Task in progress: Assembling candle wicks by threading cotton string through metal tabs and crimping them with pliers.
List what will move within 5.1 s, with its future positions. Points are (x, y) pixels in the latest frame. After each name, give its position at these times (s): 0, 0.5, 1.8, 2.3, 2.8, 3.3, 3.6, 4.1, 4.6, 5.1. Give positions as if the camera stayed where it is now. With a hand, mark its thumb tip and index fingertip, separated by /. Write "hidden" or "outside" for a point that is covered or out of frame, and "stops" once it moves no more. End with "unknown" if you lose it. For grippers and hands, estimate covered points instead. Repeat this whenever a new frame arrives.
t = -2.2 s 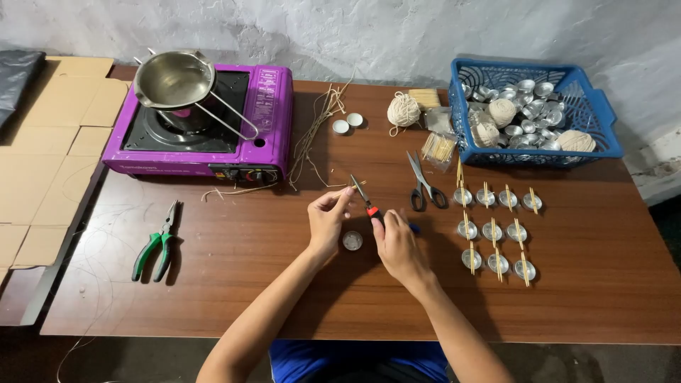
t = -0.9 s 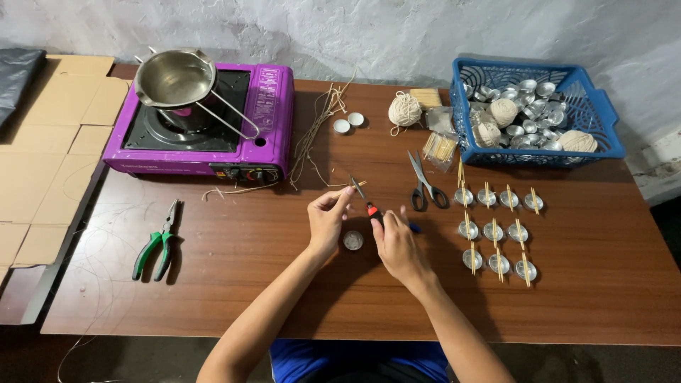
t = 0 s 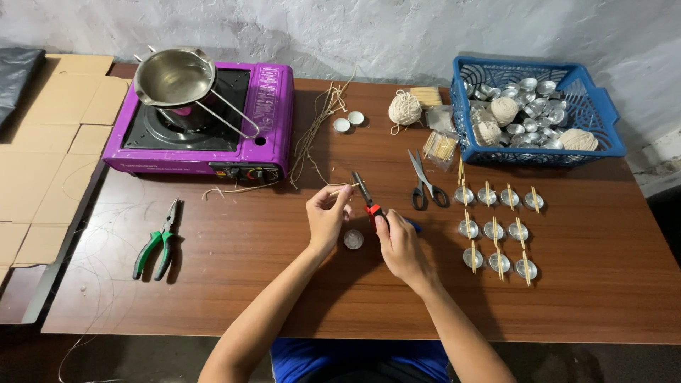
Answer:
red and black needle-nose pliers: (373, 209) (371, 209) (371, 209) (370, 209) (371, 209) (371, 209) (371, 210) (370, 209) (385, 192) (377, 164)
pair of toothpicks (wick holder): (349, 187) (345, 191) (349, 187) (348, 188) (348, 188) (348, 188) (346, 188) (347, 189) (318, 177) (319, 176)
left hand: (349, 186)/(351, 189) (351, 186)/(352, 197) (352, 186)/(352, 187) (351, 186)/(352, 187) (352, 187)/(353, 188) (353, 187)/(354, 187) (352, 186)/(353, 188) (351, 186)/(352, 187) (317, 174)/(318, 182) (329, 175)/(323, 178)
right hand: (376, 218)/(380, 231) (374, 219)/(380, 229) (369, 221)/(376, 229) (369, 220)/(377, 226) (367, 222)/(376, 227) (369, 220)/(375, 228) (371, 221)/(377, 227) (368, 220)/(376, 227) (386, 206)/(392, 212) (378, 174)/(391, 172)

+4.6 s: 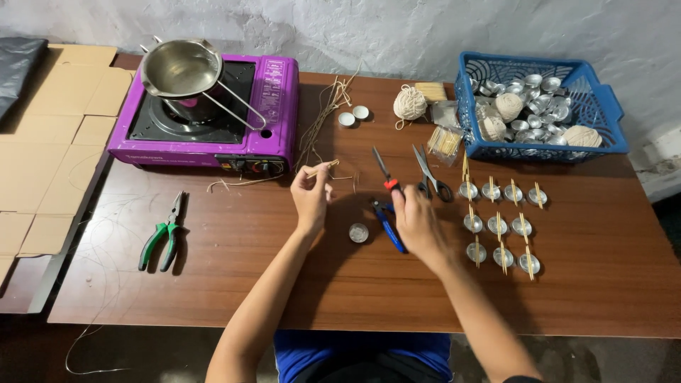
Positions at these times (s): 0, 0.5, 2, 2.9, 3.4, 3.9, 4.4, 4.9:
red and black needle-nose pliers: (392, 184) (382, 157) stops
black-handled scissors: (428, 176) (428, 176) (426, 173) (383, 193) (368, 194) stops
pair of toothpicks (wick holder): (326, 168) (326, 168) (345, 205) stops
length of waxed wick string: hidden hidden (327, 152) (327, 151) (338, 155) (348, 150) stops
left hand: (324, 166)/(324, 174) (335, 168)/(329, 170) (346, 175)/(336, 170) (350, 167)/(335, 167) (353, 174)/(338, 174) stops
right hand: (392, 198)/(398, 205) (383, 167)/(396, 165) (420, 195)/(439, 181) (377, 215)/(376, 203) (355, 204)/(361, 209) (353, 207)/(361, 211) stops

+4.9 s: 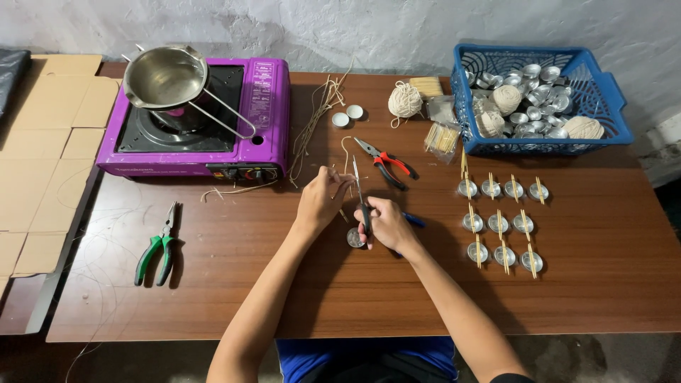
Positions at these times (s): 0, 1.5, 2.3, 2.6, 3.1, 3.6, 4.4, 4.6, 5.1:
black-handled scissors: (363, 204) (426, 181) stops
pair of toothpicks (wick holder): (343, 215) (343, 213) (341, 177) (347, 182) (367, 187) (369, 187) (376, 189) stops
length of waxed wick string: (346, 155) (311, 163) stops
left hand: (353, 182)/(338, 181) (341, 216)/(343, 208) (343, 184)/(343, 181) (344, 178)/(344, 174) (357, 182)/(357, 184) (358, 184)/(358, 184) (362, 188)/(361, 192) stops
right hand: (352, 213)/(356, 220) (421, 200)/(433, 198) (367, 183)/(365, 182) (370, 186)/(368, 184) (377, 189)/(375, 185) (380, 187)/(376, 182) (380, 191)/(377, 184) stops

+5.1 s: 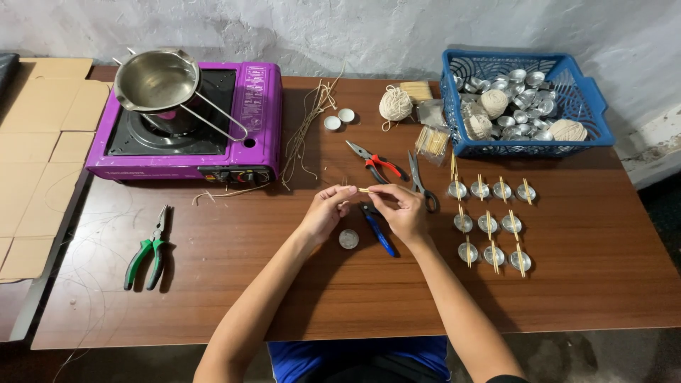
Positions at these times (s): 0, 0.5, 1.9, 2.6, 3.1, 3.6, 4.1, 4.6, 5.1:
pair of toothpicks (wick holder): (365, 190) (371, 190) (367, 199) (362, 190) (360, 192) (353, 203) (354, 229) (353, 239) (351, 240)
left hand: (356, 187)/(353, 192) (361, 188)/(360, 193) (360, 200)/(360, 203) (355, 189)/(354, 197) (354, 190)/(352, 200) (344, 198)/(343, 204) (352, 216)/(352, 212) (352, 226)/(352, 212) (350, 228)/(346, 215)
right hand: (369, 194)/(368, 189) (363, 193)/(363, 187) (364, 197)/(368, 198) (369, 193)/(368, 187) (370, 192)/(368, 190) (361, 208)/(358, 207) (358, 246)/(357, 244) (352, 257)/(352, 252) (350, 259)/(351, 252)

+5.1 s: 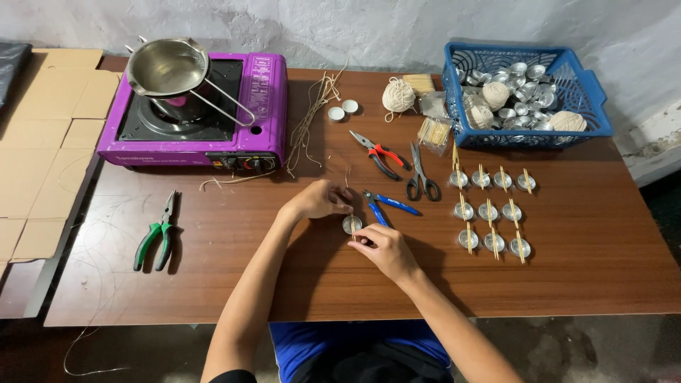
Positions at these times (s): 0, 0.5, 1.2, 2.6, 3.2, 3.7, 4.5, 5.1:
pair of toothpicks (wick holder): (352, 224) (352, 225) (352, 226) (507, 201) (556, 212) (542, 212) stops
aluminum tealight cup: (352, 224) (352, 224) (351, 226) (505, 201) (553, 212) (542, 212) stops
left hand: (351, 213)/(347, 202) (351, 213)/(351, 202) (339, 241)/(342, 223) (382, 202)/(375, 199) (388, 208)/(377, 194) (384, 205)/(376, 193) (379, 196)/(374, 186) (387, 197)/(376, 198)
right hand: (351, 242)/(352, 236) (351, 247)/(355, 237) (360, 243)/(361, 215) (505, 212)/(510, 194) (553, 226)/(556, 209) (541, 226)/(542, 207) (556, 227)/(560, 198) (539, 101)/(536, 102)

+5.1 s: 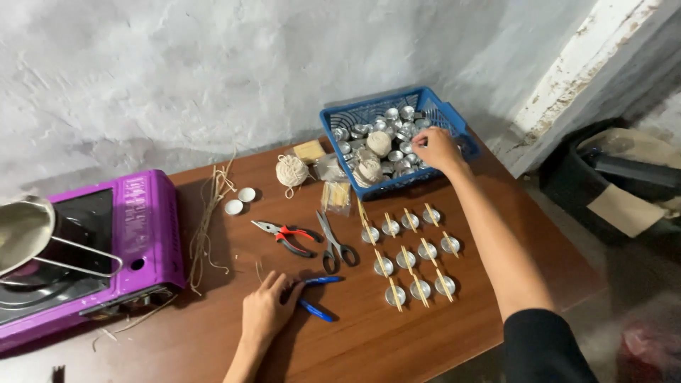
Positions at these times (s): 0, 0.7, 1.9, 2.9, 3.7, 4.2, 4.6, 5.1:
blue wire cutters: (312, 293) (312, 293) (312, 293) (300, 287) (287, 256) stops
left hand: (301, 285)/(291, 289) (299, 281)/(289, 287) (261, 274)/(248, 264) (258, 265)/(255, 261) (276, 278)/(264, 271) (267, 268)/(259, 262) (261, 268)/(261, 258) (260, 267)/(263, 262)
right hand: (413, 144)/(412, 145) (401, 150)/(404, 149) (279, 332)/(276, 327) (305, 304)/(306, 275) (264, 265)/(271, 255) (271, 266)/(275, 255) stops

